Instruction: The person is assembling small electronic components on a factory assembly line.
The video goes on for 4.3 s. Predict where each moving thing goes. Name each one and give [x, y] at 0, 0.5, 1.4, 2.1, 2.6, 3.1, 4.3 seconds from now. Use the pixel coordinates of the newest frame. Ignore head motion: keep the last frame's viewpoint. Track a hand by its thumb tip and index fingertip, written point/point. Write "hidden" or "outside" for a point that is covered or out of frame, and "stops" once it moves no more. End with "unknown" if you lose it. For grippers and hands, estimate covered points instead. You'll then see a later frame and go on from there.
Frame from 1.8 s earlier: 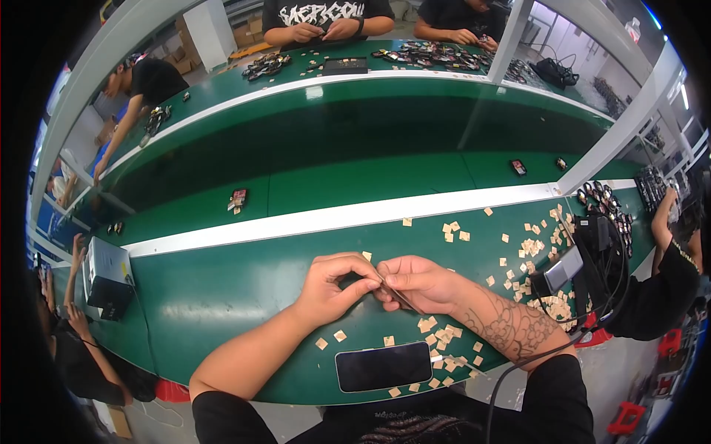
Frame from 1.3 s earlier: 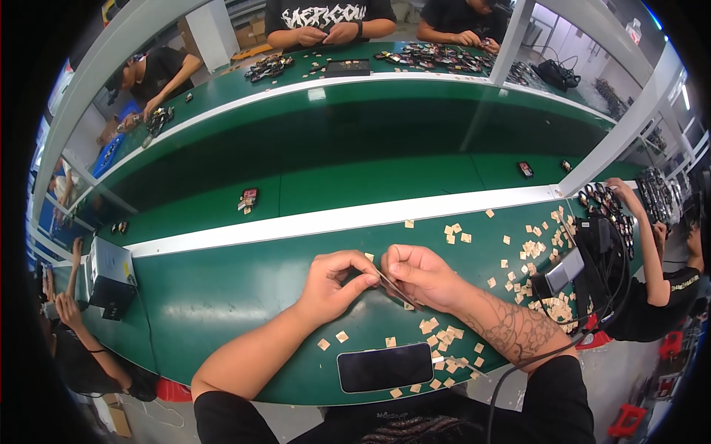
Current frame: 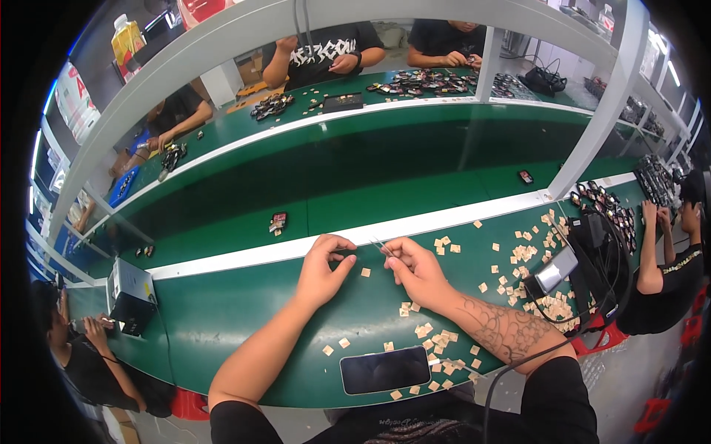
metal tweezers: [386, 251] [388, 251] [390, 279] stops
small black module with red circuit board: [279, 221] [290, 218] [358, 281] [362, 284] [364, 285] stops
left hand: [354, 259]/[353, 248] [294, 226]/[289, 198] [366, 297]/[367, 262] [378, 300]/[380, 267] [377, 300]/[379, 268] [374, 300]/[375, 274] [374, 298]/[375, 283]
right hand: [388, 260]/[383, 254] [389, 256]/[382, 256] [387, 281]/[381, 277] [399, 284]/[394, 278] [399, 280]/[397, 275] [390, 284]/[383, 272] [387, 281]/[378, 271]

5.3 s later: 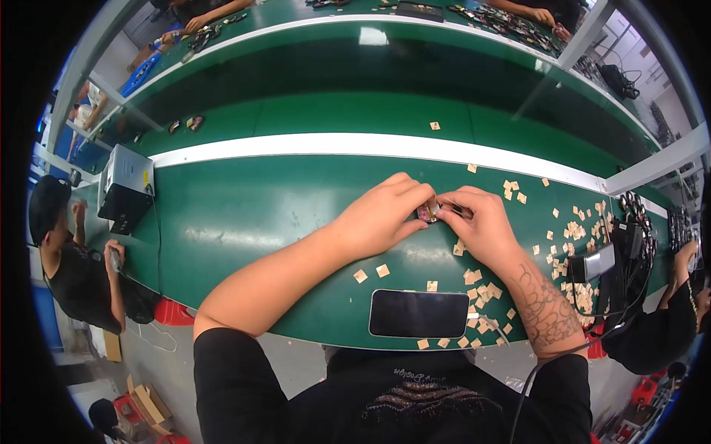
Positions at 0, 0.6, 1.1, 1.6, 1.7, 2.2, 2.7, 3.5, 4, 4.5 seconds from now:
metal tweezers: [453, 208] [447, 200] [457, 196] [459, 201] [457, 203] [453, 202] [454, 205] [439, 210] stops
small black module with red circuit board: [428, 211] [436, 220] [441, 226] [437, 213] [435, 211] [433, 207] [479, 125] stops
left hand: [421, 227]/[431, 204] [423, 224]/[428, 202] [419, 224]/[430, 209] [428, 211]/[438, 189] [427, 208]/[434, 189] [418, 220]/[426, 199] [412, 207]/[419, 171] [418, 211]/[416, 205] [415, 210]/[413, 206] [419, 210]/[419, 203]
right hand: [440, 213]/[436, 199] [440, 209]/[440, 203] [447, 197]/[445, 186] [438, 207]/[435, 195] [435, 207]/[432, 194] [444, 203]/[447, 192] [441, 210]/[442, 188] [438, 214]/[434, 207] stops

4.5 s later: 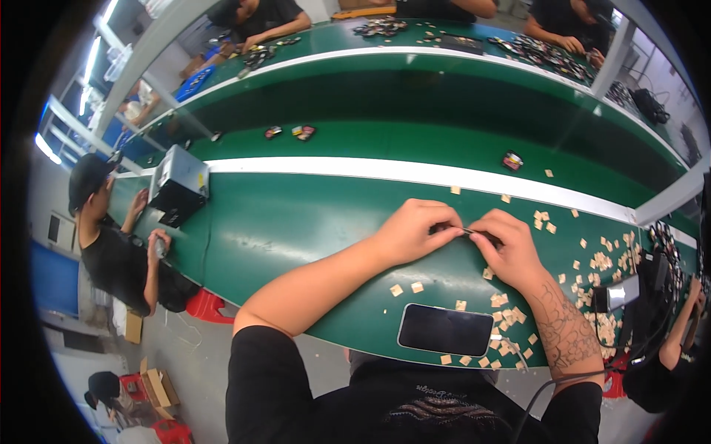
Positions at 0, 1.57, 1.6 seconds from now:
small black module with red circuit board: [303, 132] [473, 229] [471, 227]
left hand: [456, 234]/[456, 228] [459, 244]/[465, 216] [459, 244]/[464, 217]

